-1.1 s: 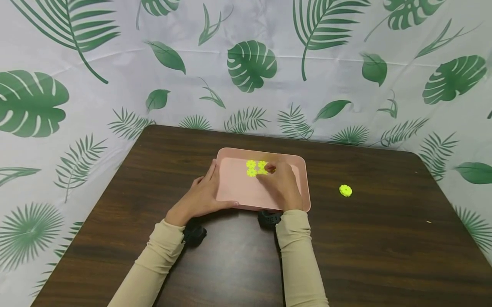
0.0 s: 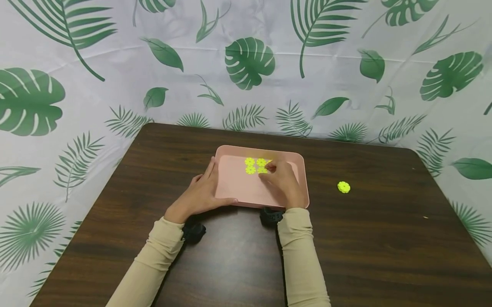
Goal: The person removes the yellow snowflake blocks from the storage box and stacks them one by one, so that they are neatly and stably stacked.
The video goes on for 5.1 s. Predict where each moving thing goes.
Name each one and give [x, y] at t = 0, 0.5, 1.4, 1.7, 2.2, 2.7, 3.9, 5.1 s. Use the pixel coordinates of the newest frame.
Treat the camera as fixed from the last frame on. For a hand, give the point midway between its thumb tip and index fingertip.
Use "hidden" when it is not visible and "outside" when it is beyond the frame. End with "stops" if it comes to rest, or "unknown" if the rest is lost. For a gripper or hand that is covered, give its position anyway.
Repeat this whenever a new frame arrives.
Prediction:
yellow snowflake block: [261, 170] [261, 169] [271, 164] [278, 163] [291, 165] [311, 168] [348, 178] [345, 184]
right hand: [265, 172] [263, 171] [273, 166] [279, 165] [293, 168] [313, 169] [350, 179] [348, 185]

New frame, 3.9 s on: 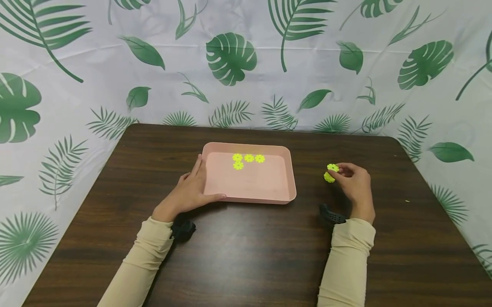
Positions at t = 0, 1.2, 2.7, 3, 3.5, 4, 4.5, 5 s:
right hand: [335, 169] [334, 175] [330, 162] [311, 154] [274, 150] [241, 154] [239, 164] [239, 164]

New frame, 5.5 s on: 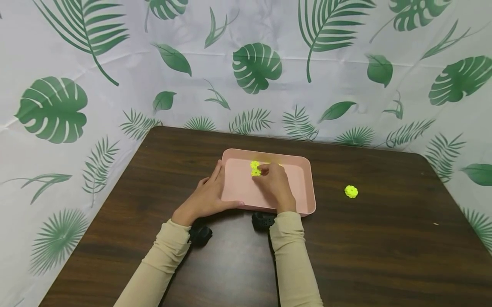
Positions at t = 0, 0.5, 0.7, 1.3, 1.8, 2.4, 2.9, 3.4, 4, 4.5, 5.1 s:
yellow snowflake block: [256, 172] [256, 168] [262, 165] [285, 162] [317, 166] [357, 176] [355, 187] [353, 188] stops
right hand: [258, 173] [258, 169] [264, 167] [285, 164] [317, 166] [358, 177] [358, 186] [354, 188] [355, 189] [355, 190] [359, 182]

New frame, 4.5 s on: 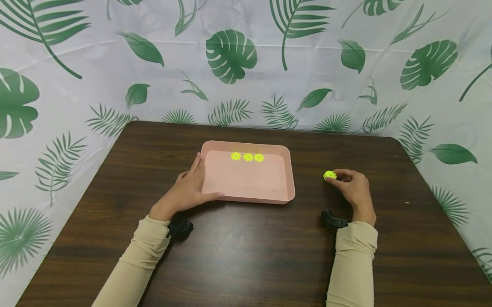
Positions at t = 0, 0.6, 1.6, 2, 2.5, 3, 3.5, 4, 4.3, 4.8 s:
right hand: [333, 175] [336, 167] [283, 147] [260, 145] [251, 134] [260, 146] [259, 156] stops

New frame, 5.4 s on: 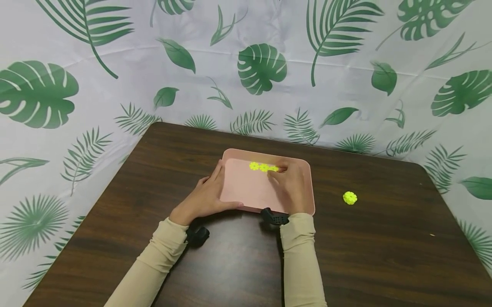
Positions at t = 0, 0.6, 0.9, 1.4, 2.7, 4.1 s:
yellow snowflake block: [274, 169] [281, 163] [290, 164] [311, 167] [354, 194] [349, 197]
right hand: [275, 168] [283, 164] [292, 165] [314, 168] [355, 193] [357, 191]

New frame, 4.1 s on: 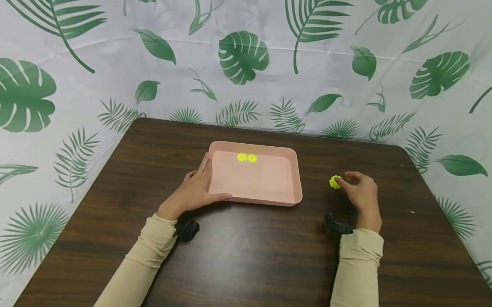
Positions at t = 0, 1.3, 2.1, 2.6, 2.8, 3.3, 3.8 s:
right hand: [343, 175] [290, 135] [253, 143] [254, 156] stops

